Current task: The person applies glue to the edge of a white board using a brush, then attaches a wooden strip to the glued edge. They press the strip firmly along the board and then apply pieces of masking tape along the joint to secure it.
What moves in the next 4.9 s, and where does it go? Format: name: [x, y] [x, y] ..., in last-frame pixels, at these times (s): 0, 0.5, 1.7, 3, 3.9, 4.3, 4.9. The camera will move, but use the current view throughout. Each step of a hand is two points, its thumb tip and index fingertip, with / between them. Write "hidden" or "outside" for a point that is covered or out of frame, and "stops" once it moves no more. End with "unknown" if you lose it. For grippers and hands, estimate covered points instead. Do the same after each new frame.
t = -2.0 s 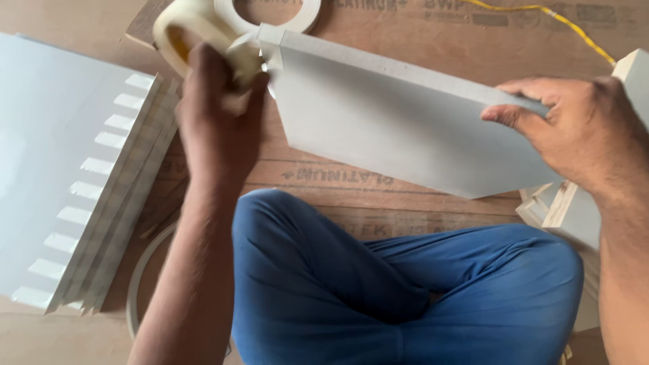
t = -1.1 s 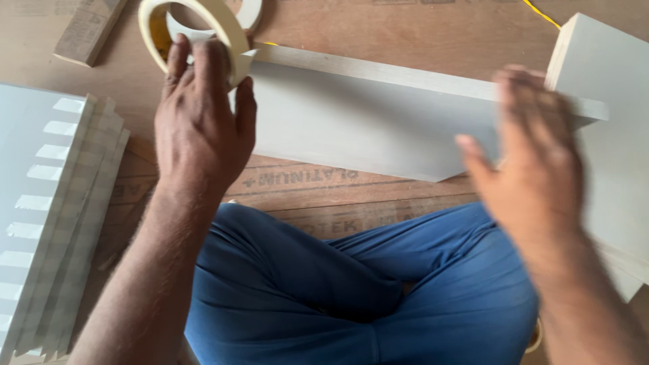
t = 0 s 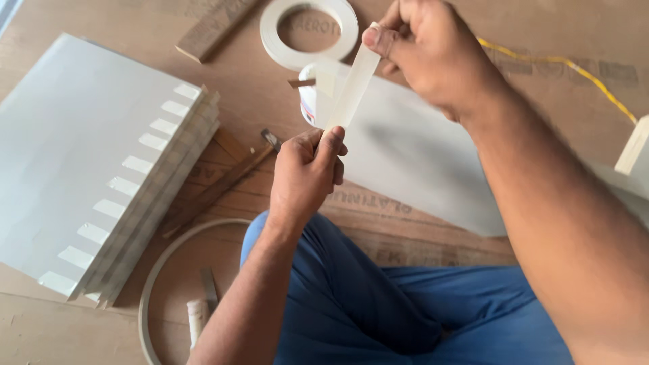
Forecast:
masking tape roll: [324, 147] [327, 121] [360, 180] [367, 146] [368, 140] [364, 179] [395, 157]
white board with edge strip: [426, 152] [426, 152] [452, 167] [433, 153] [437, 168] [439, 178] [461, 158]
left hand: [342, 126]/[346, 156] [335, 105]/[346, 132] [362, 143]/[360, 169] [374, 115]/[376, 153] [369, 115]/[376, 151] [369, 138]/[375, 164] [409, 152]/[414, 178]
right hand: [369, 30]/[377, 38] [359, 29]/[364, 31] [337, 104]/[360, 70] [376, 100]/[362, 96] [373, 105]/[399, 93] [373, 119]/[399, 85] [440, 77]/[443, 85]

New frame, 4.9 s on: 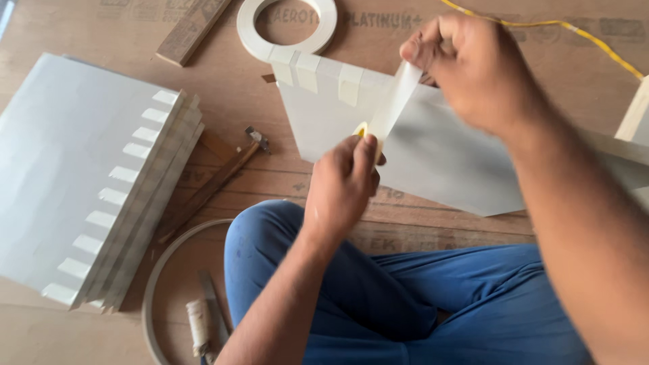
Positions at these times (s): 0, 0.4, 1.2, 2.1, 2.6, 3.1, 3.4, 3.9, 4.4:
masking tape roll: [365, 145] [374, 136] [375, 146] [401, 168] [419, 155] [415, 156] [411, 153] [412, 150] [399, 186]
white board with edge strip: [431, 142] [431, 142] [440, 155] [456, 148] [456, 148] [448, 153] [446, 147] [444, 150] [439, 148]
left hand: [376, 139]/[387, 165] [376, 127]/[392, 152] [381, 122]/[387, 159] [418, 187]/[424, 173] [431, 141]/[434, 168] [420, 134]/[422, 172] [418, 130]/[421, 167] [416, 125]/[423, 163] [409, 172]/[412, 195]
right hand: [400, 60]/[408, 68] [392, 49]/[398, 50] [383, 111]/[405, 105] [416, 143]/[421, 88] [453, 58]/[449, 67] [425, 114]/[416, 122] [422, 75]/[418, 94] [418, 117]/[441, 100] [408, 129]/[443, 93]

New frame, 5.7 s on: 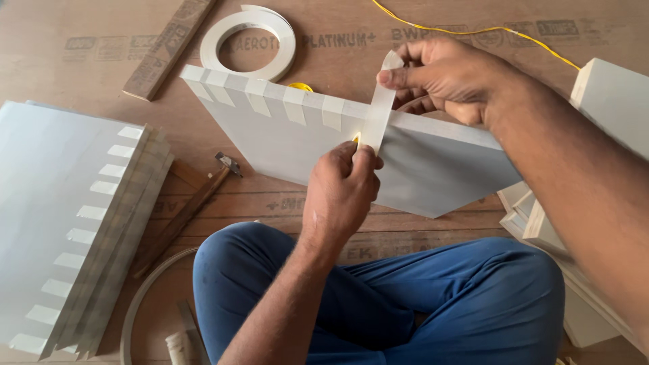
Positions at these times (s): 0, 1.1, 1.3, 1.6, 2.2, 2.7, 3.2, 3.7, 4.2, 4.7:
masking tape roll: [362, 152] [364, 167] [362, 172] [376, 217] [393, 175] [404, 179] [403, 176] [396, 220] [467, 197] [440, 175]
white board with edge strip: [370, 147] [351, 143] [349, 142] [351, 141] [354, 148] [353, 146] [351, 146] [353, 144] [368, 142] [368, 142]
left hand: [366, 145]/[377, 170] [366, 141]/[376, 174] [355, 143]/[375, 171] [385, 207]/[387, 206] [407, 169]/[411, 192] [408, 155]/[414, 190] [406, 147]/[415, 182] [408, 186]/[415, 213] [498, 229]/[481, 225] [451, 170]/[456, 200]
right hand: [382, 79]/[383, 76] [365, 131]/[389, 114] [360, 143]/[393, 111] [363, 145]/[387, 104] [441, 82]/[433, 82] [405, 129]/[405, 143] [413, 140]/[424, 128] [403, 151]/[438, 123] [496, 158]/[495, 150] [466, 104]/[465, 106]

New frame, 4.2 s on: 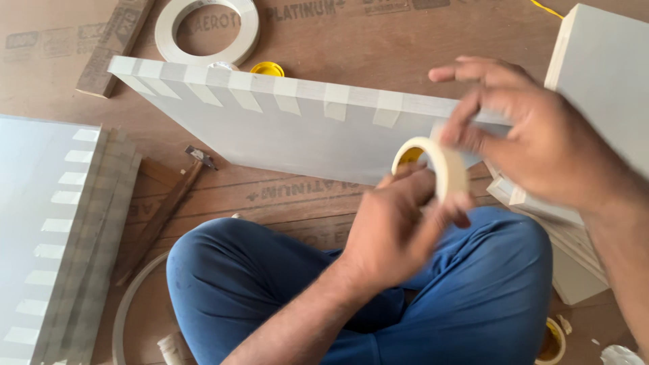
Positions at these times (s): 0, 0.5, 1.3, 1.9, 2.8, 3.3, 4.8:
masking tape roll: [430, 174] [407, 151] [408, 163] [421, 199] [452, 154] [439, 173] [434, 217]
white board with edge strip: [324, 129] [324, 129] [322, 128] [318, 129] [328, 137] [313, 135] [334, 138]
left hand: [463, 207]/[448, 203] [417, 145]/[426, 176] [416, 139]/[422, 176] [418, 159]/[431, 187] [465, 152]/[479, 182] [446, 154]/[453, 188] [435, 198]/[440, 232]
right hand: [458, 128]/[459, 119] [429, 70]/[430, 72] [425, 121]/[432, 103] [407, 136]/[438, 94] [479, 57]/[468, 69] [443, 111]/[419, 125] [464, 134]/[472, 116]

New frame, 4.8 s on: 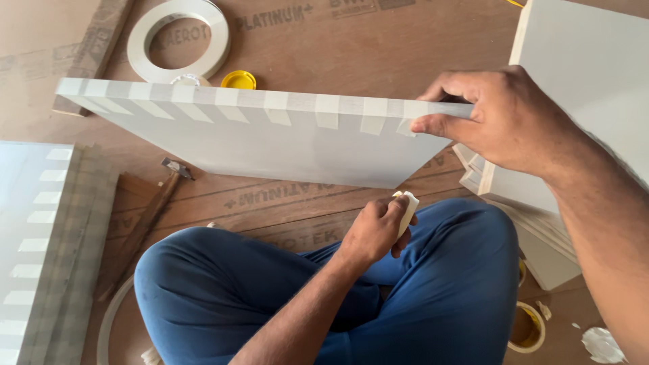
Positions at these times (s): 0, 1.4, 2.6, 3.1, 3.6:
masking tape roll: [405, 212] [434, 156] [430, 167] [433, 165] [408, 204]
left hand: [403, 193]/[412, 226] [447, 152]/[462, 180] [437, 141]/[445, 178] [434, 140]/[448, 177] [406, 191]/[406, 203]
right hand: [415, 127]/[425, 109] [450, 72]/[454, 68] [450, 123]/[446, 102] [440, 133]/[448, 121] [435, 141]/[442, 120]

